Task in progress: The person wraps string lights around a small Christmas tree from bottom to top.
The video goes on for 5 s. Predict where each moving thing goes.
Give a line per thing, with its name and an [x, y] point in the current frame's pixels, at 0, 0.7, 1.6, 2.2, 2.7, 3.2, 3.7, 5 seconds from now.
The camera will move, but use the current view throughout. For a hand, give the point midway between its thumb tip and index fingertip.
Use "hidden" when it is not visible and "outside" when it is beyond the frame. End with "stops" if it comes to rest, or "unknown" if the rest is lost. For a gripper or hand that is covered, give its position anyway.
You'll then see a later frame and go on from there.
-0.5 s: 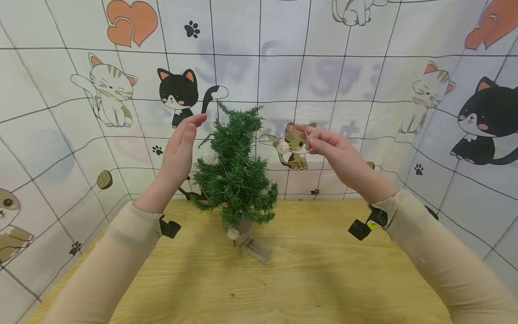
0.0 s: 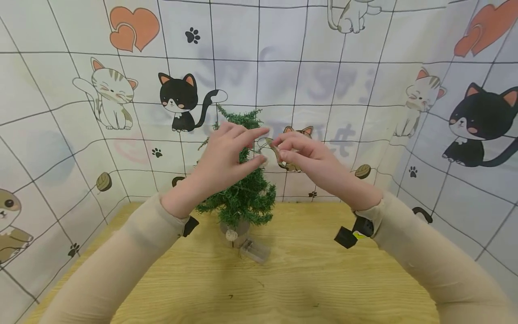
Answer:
string lights with white woven balls: [257, 149] [236, 150] [231, 150] [224, 141] [223, 139] [225, 142] [223, 137] hidden
left hand: [268, 144] [232, 117] [219, 106] [221, 106] [230, 110] [232, 118] [214, 123] unknown
right hand: [285, 158] [250, 117] [210, 107] [247, 93] [262, 105] [264, 127] [252, 153] unknown

